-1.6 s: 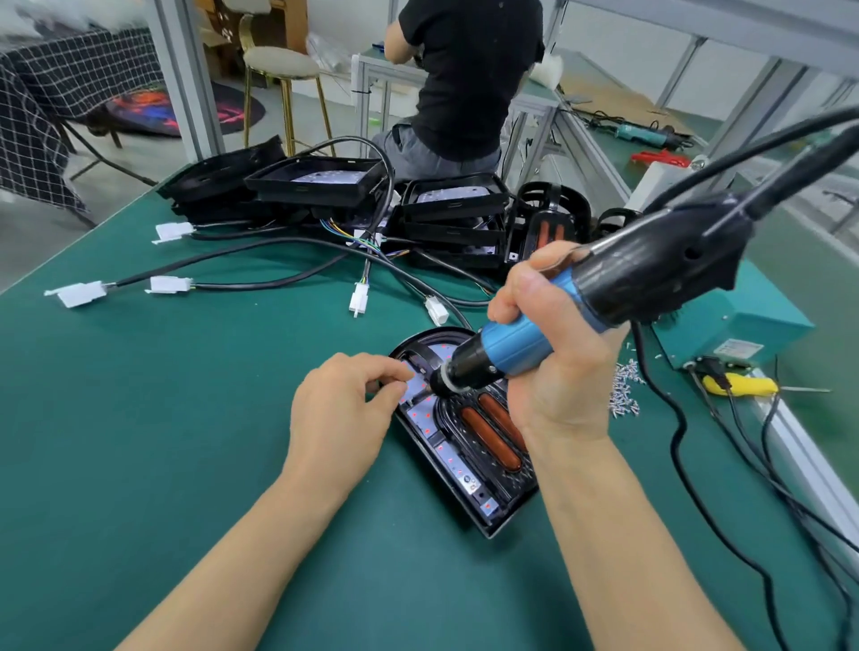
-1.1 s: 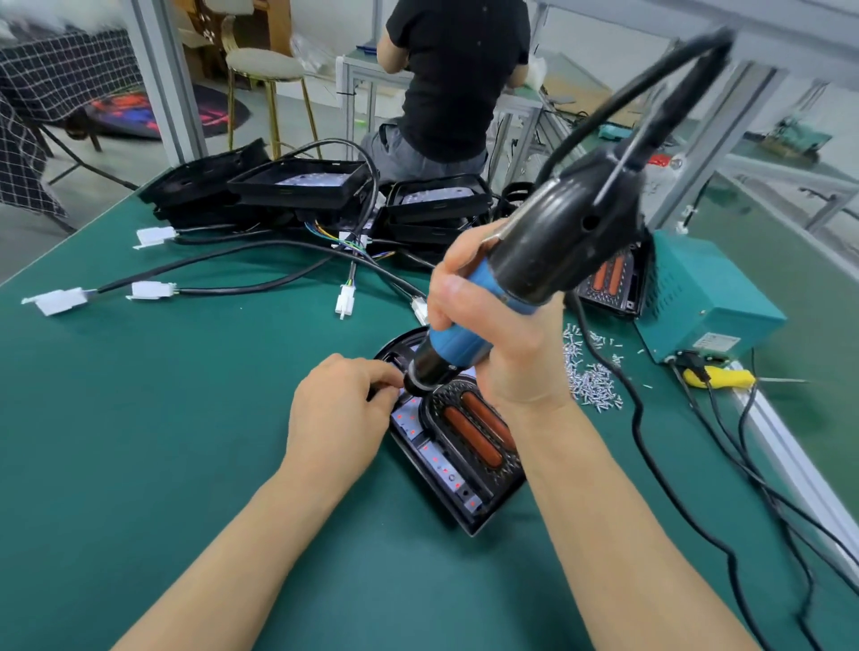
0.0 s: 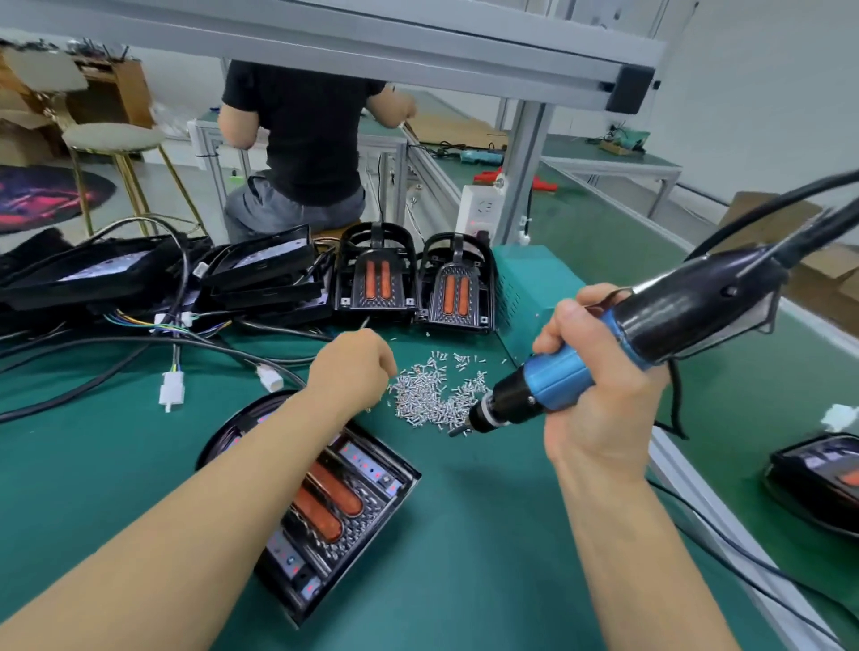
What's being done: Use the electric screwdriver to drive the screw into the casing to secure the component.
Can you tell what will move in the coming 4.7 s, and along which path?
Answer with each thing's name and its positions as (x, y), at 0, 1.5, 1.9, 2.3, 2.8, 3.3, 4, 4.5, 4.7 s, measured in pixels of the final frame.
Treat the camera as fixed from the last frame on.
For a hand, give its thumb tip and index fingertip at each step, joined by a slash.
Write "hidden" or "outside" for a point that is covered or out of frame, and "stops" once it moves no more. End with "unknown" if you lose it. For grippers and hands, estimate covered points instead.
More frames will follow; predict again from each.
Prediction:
blue and black electric screwdriver: (597, 354) (642, 344) (584, 335) (573, 342) (558, 353) (548, 398) (443, 470) (450, 460) (493, 432)
small silver screw: (365, 323) (378, 393) (306, 437) (300, 442) (296, 452) (302, 481) (294, 578) (296, 559) (315, 532)
left hand: (374, 372)/(396, 375) (371, 409)/(380, 390) (301, 464)/(320, 437) (293, 465)/(314, 443) (292, 473)/(311, 455) (300, 503)/(319, 475) (296, 567)/(307, 542) (311, 557)/(322, 546) (320, 532)/(333, 528)
right hand: (552, 312)/(579, 310) (659, 271)/(669, 274) (611, 248)/(611, 252) unknown

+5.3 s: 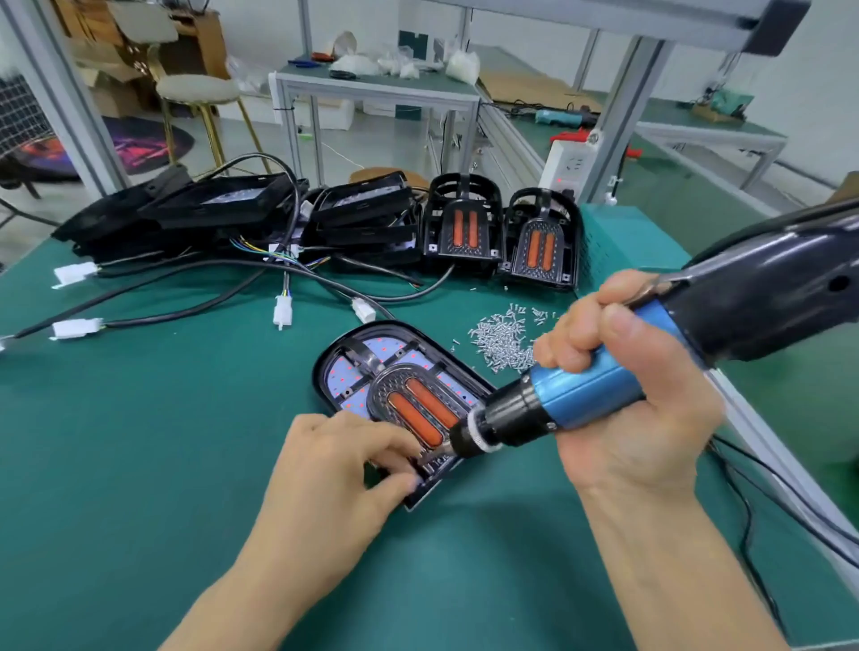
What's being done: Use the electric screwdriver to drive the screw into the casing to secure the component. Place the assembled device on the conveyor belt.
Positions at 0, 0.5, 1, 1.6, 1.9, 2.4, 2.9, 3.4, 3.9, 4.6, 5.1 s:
blue and black electric screwdriver: (611, 373) (586, 376) (747, 319) (565, 374) (548, 373) (645, 320) (635, 400) (569, 377) (616, 368) (635, 401) (620, 401)
assembled black lamp with orange strips and cable: (405, 403) (405, 403) (405, 403) (405, 403) (398, 407) (426, 404) (413, 366) (429, 325) (457, 346) (418, 357) (422, 355)
left hand: (423, 473)/(430, 463) (420, 458)/(429, 426) (502, 325)/(507, 335) (350, 412)/(269, 376) (380, 425)/(294, 377) (392, 408)/(360, 391) (350, 335)/(356, 327) (393, 304)/(381, 280) (428, 350)/(404, 285) (394, 352)/(365, 299) (396, 351)/(362, 294)
right hand: (598, 326)/(608, 299) (564, 328)/(575, 304) (750, 251)/(778, 244) (514, 349)/(541, 315) (493, 342)/(509, 312) (603, 269)/(633, 255) (551, 357)/(589, 369) (512, 332)/(563, 354) (579, 319)/(620, 359) (595, 355)/(639, 388) (585, 359)/(629, 381)

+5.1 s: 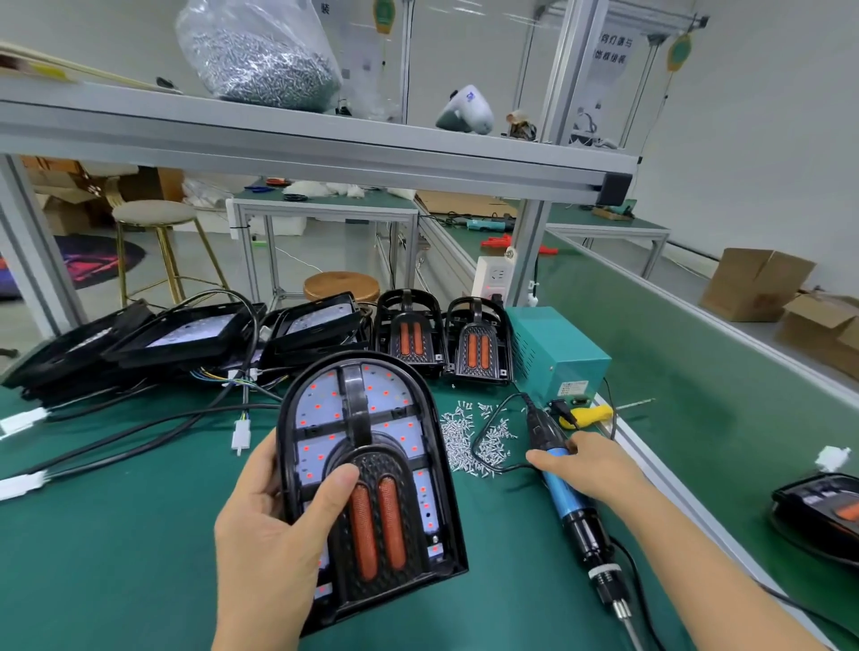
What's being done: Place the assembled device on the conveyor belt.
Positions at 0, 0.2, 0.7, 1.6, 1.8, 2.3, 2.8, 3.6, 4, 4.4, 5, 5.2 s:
assembled black lamp with orange strips and cable: (369, 490) (369, 490) (378, 462) (453, 420) (450, 428) (397, 409) (442, 379) (688, 335) (792, 373) (783, 415) (761, 425) (764, 424)
left hand: (351, 476)/(319, 427) (354, 475)/(321, 427) (327, 412)/(348, 408) (137, 474)/(136, 443) (121, 445)/(121, 448) (283, 401)/(292, 355) (406, 437)/(435, 408) (622, 346)/(620, 308) (720, 371)/(715, 356) (715, 430)/(699, 388) (729, 476)/(694, 420) (738, 484)/(703, 425)
right hand: (528, 449)/(568, 465) (526, 439)/(569, 438) (405, 490)/(397, 446) (461, 433)/(435, 423) (456, 435)/(442, 427) (390, 425)/(405, 403) (453, 389)/(432, 373) (719, 341)/(708, 340) (821, 382)/(819, 380) (816, 418)/(809, 428) (786, 422)/(813, 442) (784, 410)/(804, 444)

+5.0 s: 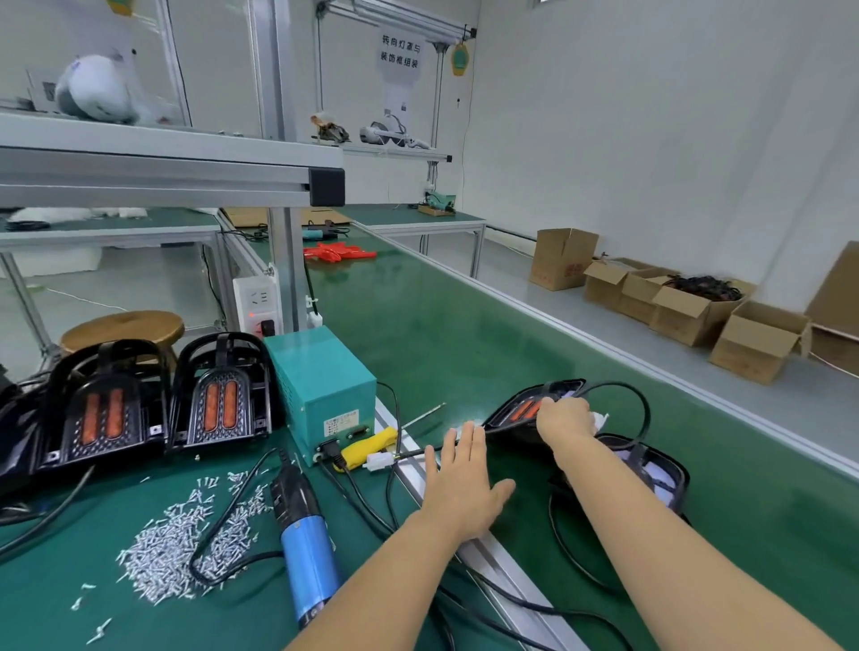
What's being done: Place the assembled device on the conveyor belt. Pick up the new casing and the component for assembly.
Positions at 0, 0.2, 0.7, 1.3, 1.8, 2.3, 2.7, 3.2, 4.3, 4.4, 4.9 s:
left hand: (506, 474)/(475, 421) (515, 480)/(484, 423) (473, 462)/(478, 425) (472, 470)/(471, 410) (412, 490)/(426, 474) (127, 569)/(181, 531) outside outside outside outside (69, 523)/(123, 456)
right hand: (549, 400)/(574, 412) (542, 392)/(563, 419) (534, 427)/(520, 422) (519, 449)/(506, 440) (485, 460)/(474, 458) (203, 467)/(188, 438) outside outside (11, 361)/outside outside (38, 338)/outside

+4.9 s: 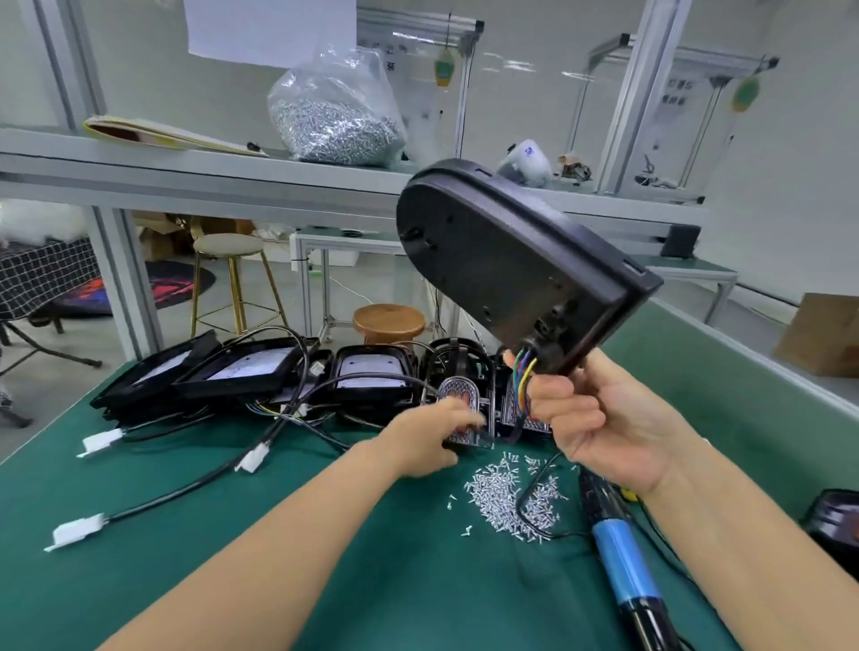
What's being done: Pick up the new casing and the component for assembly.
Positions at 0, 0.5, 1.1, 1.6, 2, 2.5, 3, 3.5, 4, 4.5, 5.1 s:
black casing with white LED board and cable: (517, 266) (481, 483) (380, 547) (383, 578) (394, 575) (387, 581) (372, 595) (380, 596) (383, 587) (390, 583) (391, 585)
black insert frame with orange strips: (459, 392) (459, 392) (459, 392) (459, 392) (459, 392) (464, 399) (401, 553) (397, 586) (398, 582) stops
left hand: (451, 450)/(480, 416) (370, 570)/(394, 566) outside/(241, 605) (278, 534)/(291, 536) (332, 527)/(342, 525) (321, 515)/(335, 519) (303, 469)/(352, 491) (318, 491)/(361, 498) (324, 506)/(346, 497) (335, 509)/(330, 500) (333, 510)/(324, 486)
right hand: (553, 332)/(528, 354) (560, 489)/(565, 528) (454, 542)/(452, 569) (463, 592)/(460, 614) (466, 443)/(477, 441) (509, 415)/(507, 411) (469, 532)/(468, 558) (448, 540)/(460, 564) (437, 547)/(428, 527) (432, 533)/(419, 517) (600, 581)/(647, 582)

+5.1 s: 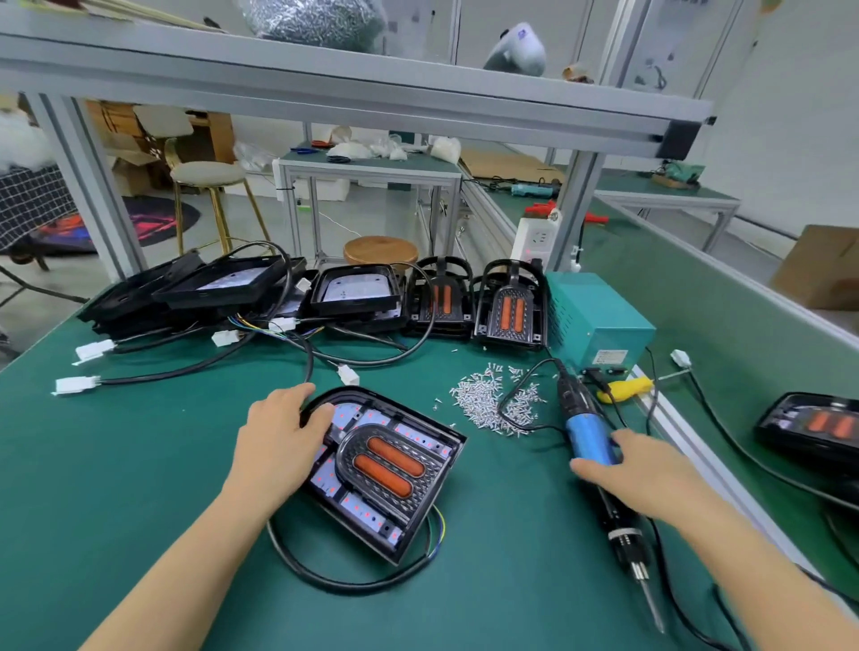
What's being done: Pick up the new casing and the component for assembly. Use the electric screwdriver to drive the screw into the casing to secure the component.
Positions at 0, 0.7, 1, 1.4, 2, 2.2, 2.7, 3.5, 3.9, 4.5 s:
blue and black electric screwdriver: (592, 443) (635, 418) (717, 387) (713, 379) (641, 322) (581, 307) (550, 295) (548, 300) (523, 301) (535, 310)
small silver screw: hidden hidden hidden hidden (391, 383) (366, 381) (356, 392) (389, 402) (378, 407) (372, 401)
left hand: (323, 406)/(314, 388) (450, 425)/(440, 407) (442, 419)/(445, 407) (455, 390)/(464, 398) (390, 379)/(401, 379) (362, 382)/(376, 376) (354, 402)/(365, 392) (386, 413)/(398, 400) (376, 417)/(386, 406) (300, 396)/(294, 377)
right hand: (570, 465)/(612, 466) (606, 447)/(620, 447) (673, 370)/(676, 372) (665, 358)/(659, 334) (629, 276)/(623, 267) (566, 258)/(559, 249) (550, 260)/(566, 233) (535, 268)/(556, 240) (491, 281)/(519, 254) (504, 283)/(527, 260)

